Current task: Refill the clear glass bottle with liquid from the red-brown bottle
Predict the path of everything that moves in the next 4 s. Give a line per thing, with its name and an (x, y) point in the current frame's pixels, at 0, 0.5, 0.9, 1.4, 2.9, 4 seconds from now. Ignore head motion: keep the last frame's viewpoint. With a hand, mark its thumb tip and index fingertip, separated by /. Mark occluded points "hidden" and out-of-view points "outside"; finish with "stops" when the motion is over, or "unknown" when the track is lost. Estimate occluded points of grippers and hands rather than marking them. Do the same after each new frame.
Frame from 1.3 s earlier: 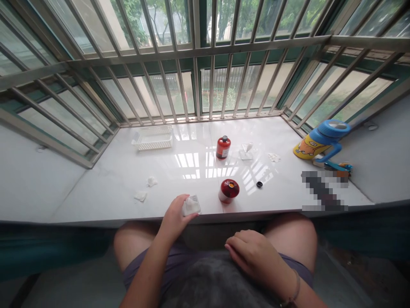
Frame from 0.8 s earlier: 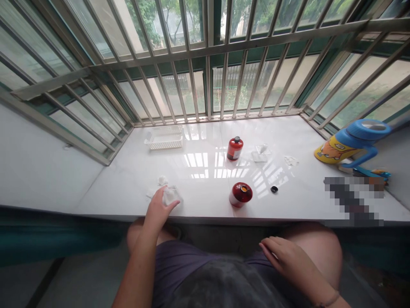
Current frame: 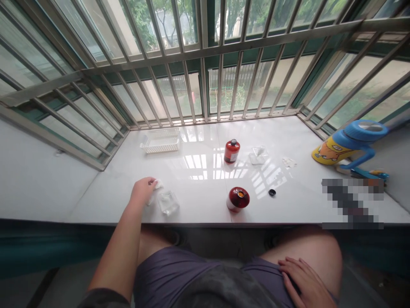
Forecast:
crumpled white tissue: (158, 185) (203, 209) (203, 207) (221, 204) (217, 183) (189, 181)
left hand: (156, 181)/(156, 182) (199, 209)/(204, 209) (203, 217)/(207, 207) (218, 219)/(226, 207) (223, 198)/(223, 188) (196, 188)/(192, 181)

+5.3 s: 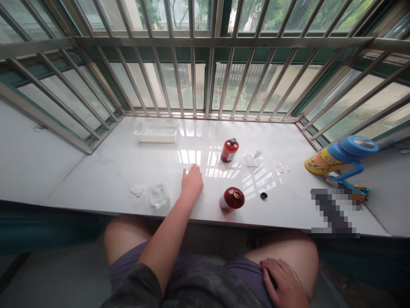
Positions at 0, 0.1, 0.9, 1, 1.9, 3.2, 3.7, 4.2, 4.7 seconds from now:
clear square glass bottle: (158, 197) (158, 197) (158, 197) (158, 197) (158, 197) (158, 197) (158, 197) (161, 197) (192, 214)
white pump head with tube: (157, 195) (157, 195) (157, 195) (157, 195) (157, 195) (157, 195) (157, 195) (159, 195) (191, 211)
crumpled white tissue: (193, 166) (178, 164) (208, 186) (203, 193) (219, 182) (176, 208) (141, 178) stops
left hand: (199, 175)/(200, 167) (186, 172)/(186, 163) (206, 192)/(213, 191) (201, 200)/(208, 197) (210, 190)/(223, 186) (167, 204)/(164, 203) (137, 177)/(132, 174) (166, 200)/(158, 187) (196, 222)/(191, 200)
right hand: (262, 274)/(260, 265) (262, 274)/(260, 266) (262, 274)/(260, 265) (262, 274)/(260, 265) (262, 274)/(260, 266) (261, 269)/(260, 265) (261, 269)/(260, 265) (261, 266)/(259, 265) (229, 213)/(244, 188)

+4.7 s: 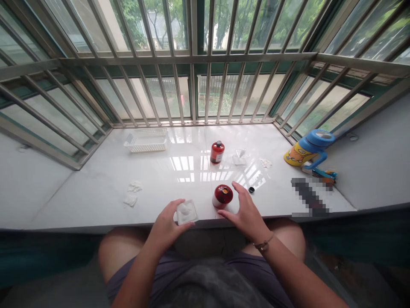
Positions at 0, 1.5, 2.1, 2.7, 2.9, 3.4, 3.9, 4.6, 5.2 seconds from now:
clear square glass bottle: (186, 213) (188, 202) (217, 234) (215, 247) (212, 246) (214, 251) (214, 249) (215, 230) (208, 214)
white pump head with tube: (185, 210) (187, 200) (221, 228) (218, 242) (215, 241) (215, 247) (214, 247) (219, 227) (210, 211)
large open red-brown bottle: (222, 196) (238, 186) stops
left hand: (191, 221)/(185, 202) (193, 210)/(187, 193) (218, 243)/(219, 221) (221, 266)/(219, 233) (218, 261)/(215, 230) (218, 264)/(214, 235) (215, 256)/(211, 230) (214, 233)/(213, 213) (209, 218)/(206, 201)
right hand: (221, 208)/(232, 184) (241, 200)/(246, 187) (214, 232)/(219, 219) (216, 247)/(219, 233) (214, 248)/(220, 225) (212, 265)/(226, 227) (211, 260)/(223, 228) (213, 229)/(221, 212) (209, 213)/(218, 193)

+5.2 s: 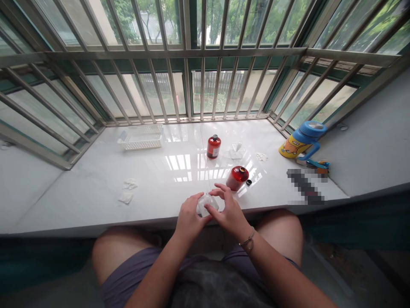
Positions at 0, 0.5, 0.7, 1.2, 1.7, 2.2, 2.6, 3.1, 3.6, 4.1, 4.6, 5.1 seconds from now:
clear square glass bottle: (206, 206) (202, 196) (201, 195) (202, 196) (201, 195) (202, 195) (203, 196) stops
white pump head with tube: (208, 202) (204, 192) (204, 190) (204, 190) (206, 185) (212, 183) (215, 183) (213, 189) (219, 193) (224, 192) (219, 201) (218, 205)
left hand: (207, 211)/(204, 195) (205, 201)/(200, 187) (205, 200)/(200, 187) (202, 201)/(202, 186) (206, 204)/(201, 185) (206, 204)/(201, 185) (206, 204)/(202, 183) (214, 198)/(199, 175) (213, 198)/(198, 175) (214, 198)/(199, 176) (213, 200)/(199, 176) (208, 200)/(200, 176)
right hand: (207, 206)/(215, 185) (202, 194)/(208, 178) (203, 193)/(207, 178) (201, 196)/(206, 174) (205, 190)/(210, 172) (209, 190)/(217, 171) (210, 190)/(219, 173) (209, 194)/(217, 177) (211, 195)/(222, 179) (215, 194)/(226, 179) (214, 202)/(220, 188) (213, 205)/(218, 192)

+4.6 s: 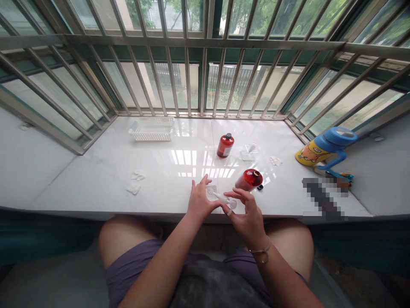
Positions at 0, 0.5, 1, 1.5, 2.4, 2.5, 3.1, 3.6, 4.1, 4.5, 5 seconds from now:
white pump head with tube: (230, 204) (228, 207) (228, 210) (233, 211) (302, 179) (303, 172) (282, 162) stops
large open red-brown bottle: (249, 181) (249, 181) (249, 181) (249, 181) (249, 181) (249, 181) (249, 181) (249, 181) (249, 181) (251, 180) (241, 182)
left hand: (221, 200)/(208, 174) (216, 199)/(209, 175) (217, 198)/(209, 175) (219, 198)/(209, 175) (220, 197)/(210, 175) (220, 197)/(210, 176) (219, 196)/(210, 177) (220, 198)/(211, 177) (221, 199)/(211, 179) (220, 198)/(212, 181) (213, 204)/(206, 186)
right hand: (224, 204)/(233, 190) (223, 207)/(230, 194) (224, 210)/(229, 200) (226, 211)/(232, 204) (291, 174)/(302, 173) (293, 168)/(303, 167) (279, 163)/(284, 163) (281, 165)/(286, 163) (286, 165)/(289, 163) (252, 186)/(262, 170) (235, 190)/(248, 171)

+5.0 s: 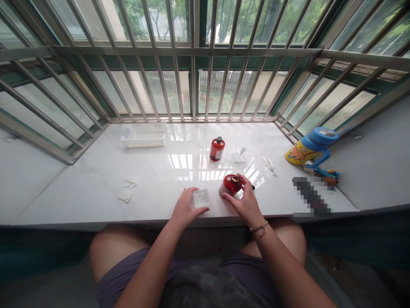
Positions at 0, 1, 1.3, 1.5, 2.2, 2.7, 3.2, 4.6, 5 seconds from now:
clear square glass bottle: (201, 199) (235, 225) (232, 223) (235, 222) (237, 222) (237, 221) (237, 228) (258, 200) (246, 202)
large open red-brown bottle: (231, 186) (232, 186) (232, 186) (232, 186) (232, 186) (232, 186) (232, 186) (227, 189) (215, 199)
left hand: (206, 208)/(198, 191) (240, 242)/(238, 207) (238, 240)/(238, 206) (241, 243)/(237, 199) (243, 245)/(241, 202) (242, 243)/(239, 204) (241, 253)/(240, 212) (233, 200)/(228, 181) (223, 212)/(218, 188)
right hand: (226, 194)/(239, 174) (251, 207)/(227, 204) (245, 212)/(232, 205) (246, 212)/(233, 205) (254, 220)/(232, 202) (245, 215)/(234, 205) (247, 214)/(231, 209) (271, 197)/(261, 186) (256, 199)/(249, 187)

